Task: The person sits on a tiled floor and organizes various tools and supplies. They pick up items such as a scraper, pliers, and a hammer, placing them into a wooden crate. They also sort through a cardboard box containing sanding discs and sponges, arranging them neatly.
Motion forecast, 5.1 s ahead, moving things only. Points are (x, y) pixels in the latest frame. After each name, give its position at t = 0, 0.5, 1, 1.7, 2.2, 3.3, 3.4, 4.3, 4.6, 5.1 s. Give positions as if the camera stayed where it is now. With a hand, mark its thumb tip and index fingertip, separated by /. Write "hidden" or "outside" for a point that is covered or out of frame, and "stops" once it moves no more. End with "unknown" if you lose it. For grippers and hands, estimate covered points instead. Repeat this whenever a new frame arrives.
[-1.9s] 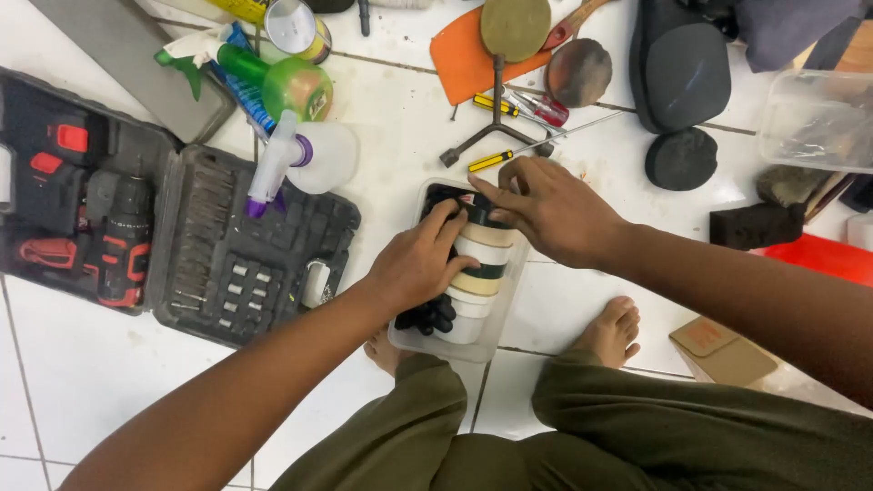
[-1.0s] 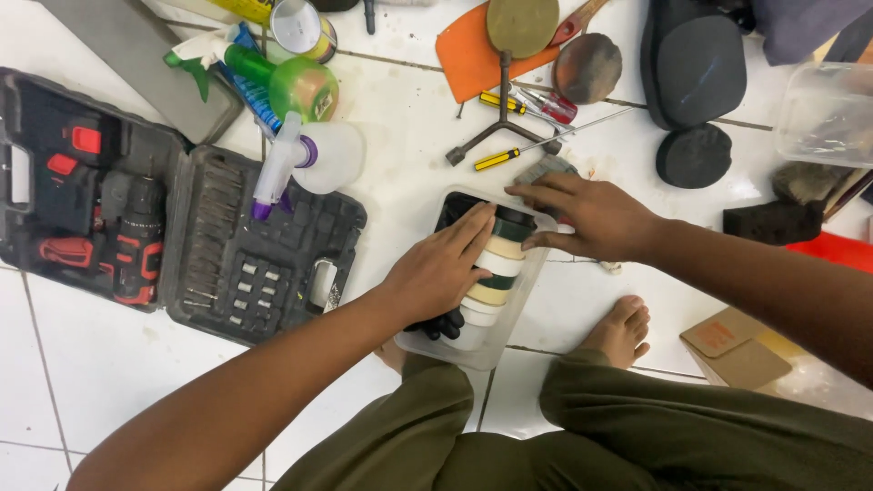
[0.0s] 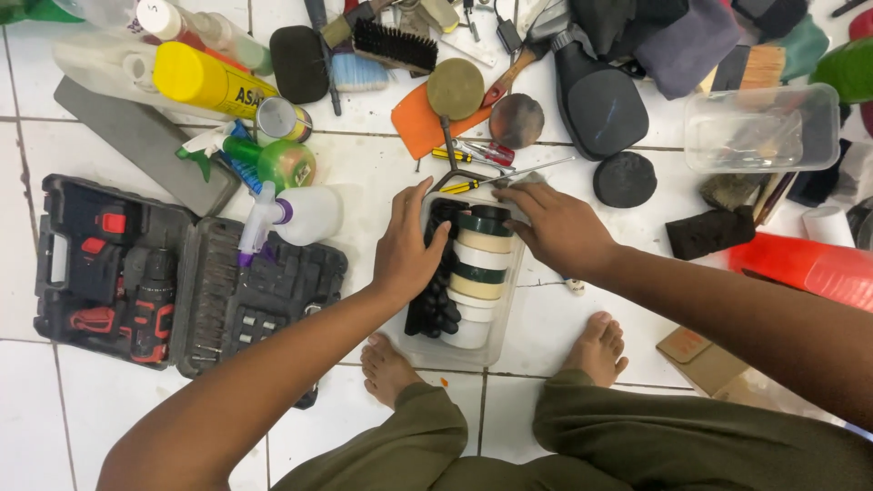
clear plastic tub of tape rolls: (462, 280) (460, 283) (463, 296) (457, 301) (457, 306) (451, 276) (455, 271) (453, 280) stops
black sponge applicator with grey handle: (602, 104) (602, 104) (602, 104) (602, 104) (602, 104) (602, 104) (601, 89) (532, 84) (431, 117) (338, 125)
left hand: (445, 223)/(429, 177) (478, 233)/(467, 212) (472, 245)/(468, 226) (441, 247)/(454, 230) (452, 251)/(461, 220) (440, 207)/(439, 203) (449, 206)/(441, 182) (575, 49)/(546, 44) (434, 97)/(396, 86) (330, 124)/(295, 101)
right hand: (512, 224)/(501, 194) (505, 213)/(495, 197) (501, 227)/(482, 214) (497, 232)/(487, 214) (494, 249)/(474, 231) (600, 167)/(653, 95) (575, 140)/(633, 61) (517, 145)/(551, 55) (444, 168)/(429, 89) (492, 147)/(471, 94)

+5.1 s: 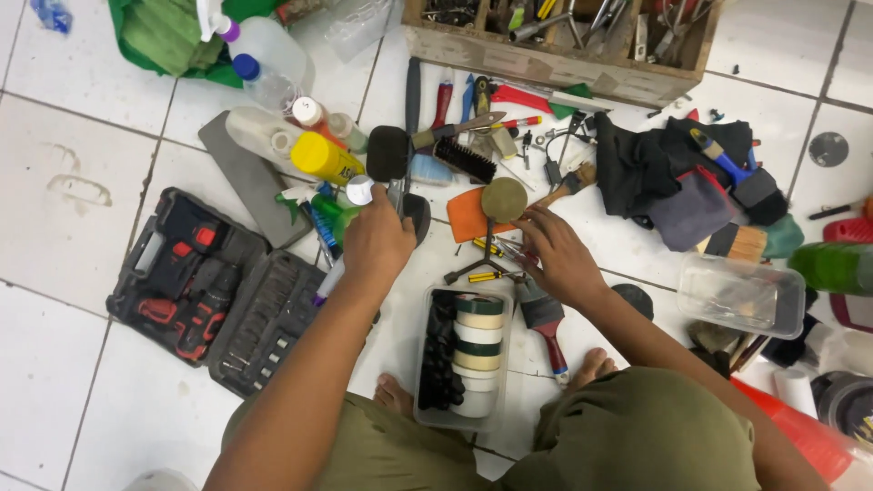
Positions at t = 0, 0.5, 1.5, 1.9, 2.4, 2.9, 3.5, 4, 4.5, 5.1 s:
dark Y-shaped socket wrench: (487, 259) (489, 261) (513, 194) (539, 204) (584, 100) (595, 12) (598, 6) outside stops
round olive-gold tin: (503, 199) (503, 201) (583, 240) (578, 229) (571, 216) stops
bunch of yellow and red screwdrivers: (498, 255) (498, 255) (498, 255) (498, 255) (498, 255) (498, 255) (498, 255) (498, 255) (504, 245) (510, 232)
left hand: (405, 219)/(384, 196) (480, 242)/(477, 228) (517, 202)/(514, 194) (531, 175)/(532, 176) (512, 164)/(516, 159) (559, 76)/(556, 77) (589, 14)/(586, 34) (536, 93)/(534, 99) (478, 242)/(489, 218) (489, 222)/(492, 227)
right hand: (519, 258)/(512, 219) (511, 234)/(509, 187) (573, 262)/(595, 227) (540, 219)/(541, 197) (611, 119)/(615, 98) (630, 16)/(621, 11) (628, 11)/(621, 14) (575, 80)/(571, 75) (518, 262)/(506, 224) (515, 251)/(510, 236)

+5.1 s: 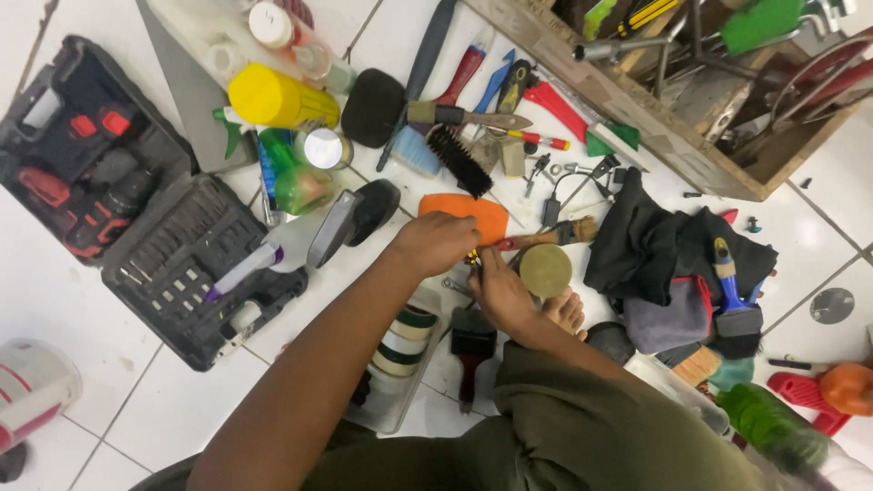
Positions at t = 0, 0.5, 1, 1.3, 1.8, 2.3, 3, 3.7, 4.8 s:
bunch of yellow and red screwdrivers: (475, 256) (803, 104) (725, 60) (720, 58) (706, 65) stops
chrome three-way socket wrench: (666, 41) (666, 41) (666, 41) (666, 41) (671, 47) (724, 48) (716, 42) stops
small yellow block: (513, 157) hidden hidden hidden hidden hidden hidden (522, 174) (650, 72)
wooden shoe brush with black bristles: (460, 161) (460, 161) (460, 161) (460, 161) (460, 161) (460, 161) (460, 161) (432, 185) (464, 170)
left hand: (456, 241)/(457, 249) (670, 158)/(744, 92) (627, 139)/(655, 107) (604, 133)/(626, 106) (623, 64)/(616, 54) (809, 66)/(832, 46) (508, 159)/(521, 133) (441, 199)/(450, 174) (452, 194)/(454, 175)
right hand: (472, 276)/(475, 256) (761, 83)/(737, 89) (693, 68)/(708, 61) (687, 67)/(731, 32) (720, 54)/(767, 29) (753, 65)/(814, 34) (599, 161)/(640, 123) (522, 182)/(531, 158) (639, 89)/(688, 82)

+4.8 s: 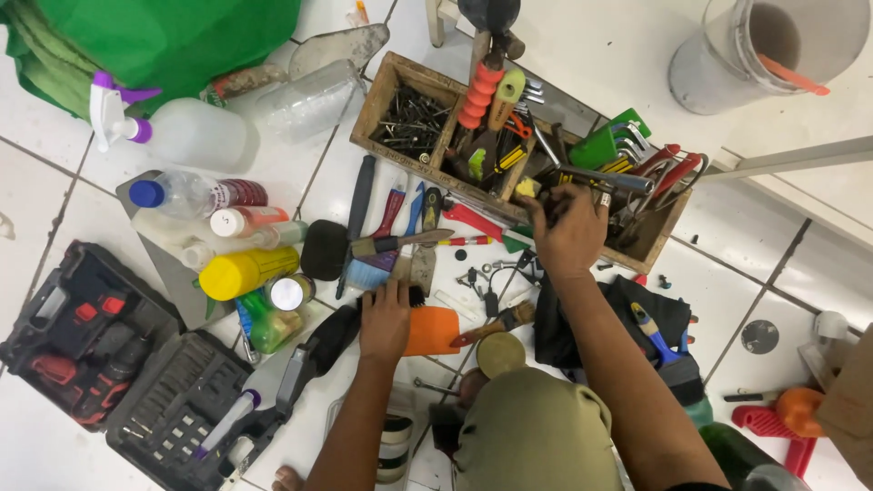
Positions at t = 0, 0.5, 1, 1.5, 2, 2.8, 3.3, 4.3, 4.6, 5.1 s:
wooden shoe brush with black bristles: (396, 296) (425, 303) (460, 275) (447, 271) (466, 301) stops
red paintbrush with blue bristles: (381, 236) (381, 236) (381, 236) (380, 232) (399, 270) (466, 249) (487, 133) (520, 140) (508, 142) (506, 159)
thin blue paintbrush: (415, 213) (415, 213) (415, 213) (415, 213) (416, 239) (464, 248) (494, 111) (503, 104) (506, 102) (526, 116)
brush with black and yellow handle: (430, 215) (430, 215) (430, 215) (430, 215) (443, 222) (475, 238) (511, 82) (528, 91) (478, 88) (502, 84)
left hand: (404, 302)/(402, 286) (440, 293)/(421, 281) (408, 284)/(396, 263) (430, 216)/(379, 197) (432, 256)/(410, 241) (497, 252)/(472, 234) (435, 258)/(435, 240) (488, 117)/(505, 88) (477, 138)/(477, 122) (481, 182)/(470, 140)
right hand: (526, 200)/(558, 193) (444, 304)/(453, 275) (472, 294)/(472, 258) (448, 262)/(452, 225) (437, 283)/(438, 231) (420, 278)/(428, 242) (460, 139)/(466, 134) (496, 110)/(486, 103) (481, 113)/(536, 62) (510, 146)/(510, 132)

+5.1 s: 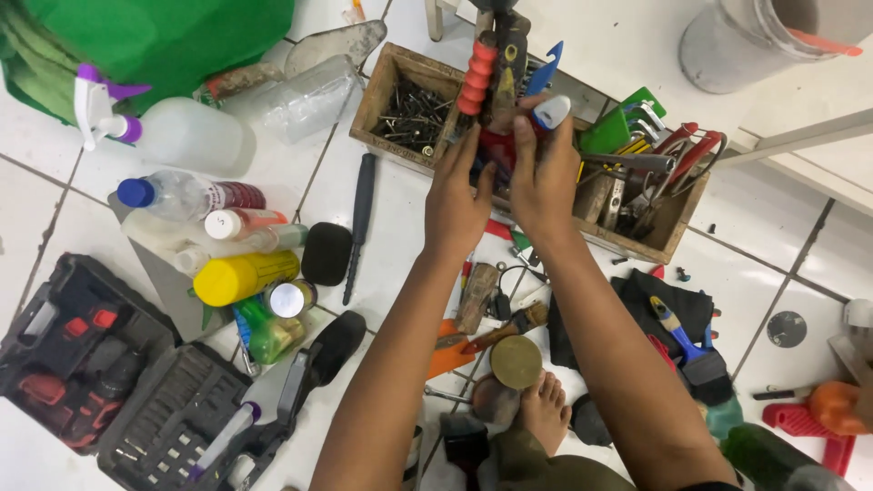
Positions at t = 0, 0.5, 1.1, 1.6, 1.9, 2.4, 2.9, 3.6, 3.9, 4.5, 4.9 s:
red paintbrush with blue bristles: (516, 140) (520, 171) (498, 120) (501, 103) (501, 114) (496, 120) (496, 120) (496, 120) (496, 120) (508, 98) (457, 128)
thin blue paintbrush: (543, 75) (543, 75) (564, 38) (570, 49) (559, 58) (546, 90) stops
brush with black and yellow handle: (509, 68) (509, 68) (509, 68) hidden hidden hidden hidden hidden hidden hidden (468, 97)
red tester screwdriver with yellow cap: (467, 270) (467, 270) (467, 270) (467, 270) (467, 270) (467, 270) (467, 270) (467, 270) (500, 233) (603, 117) (596, 116)
left hand: (489, 167)/(476, 123) (484, 253)/(465, 203) (502, 132)/(485, 116) (489, 118)/(483, 103) (497, 132)/(486, 116) (477, 193)/(460, 150) (451, 282)/(435, 254) (463, 270)/(454, 273) (479, 260)/(473, 248) (547, 111)/(486, 49) (495, 109)/(458, 85)
right hand: (522, 118)/(522, 105) (517, 154)/(513, 140) (543, 94)/(528, 73) (550, 110)/(541, 57) (540, 127)/(540, 70) (530, 188)/(517, 127) (504, 298)/(487, 246) (480, 283)/(481, 253) (483, 245)/(486, 241) (574, 124)/(575, 113) (579, 123)/(575, 111)

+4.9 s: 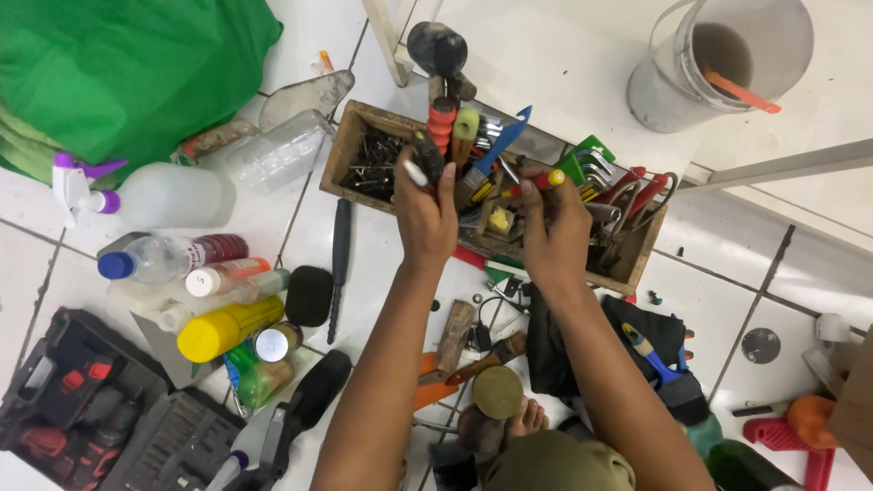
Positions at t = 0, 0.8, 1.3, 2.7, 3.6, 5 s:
clear plastic tub of tape rolls: outside outside outside outside outside (374, 487)
red paintbrush with blue bristles: (420, 184) (403, 276) (401, 308) stops
thin blue paintbrush: (494, 153) (494, 153) (513, 166) (368, 304) stops
red tester screwdriver with yellow cap: (539, 183) (516, 200) (525, 196) (497, 204) (463, 181) hidden
left hand: (454, 166)/(418, 145) (415, 273)/(393, 258) (480, 199)/(472, 173) (399, 329)/(378, 312) (422, 336)/(410, 304) (350, 477)/(374, 463)
right hand: (528, 183)/(524, 170) (507, 199)/(501, 188) (510, 196)/(509, 183) (484, 205)/(483, 197) (454, 216)/(496, 167) (402, 429)/(408, 417)

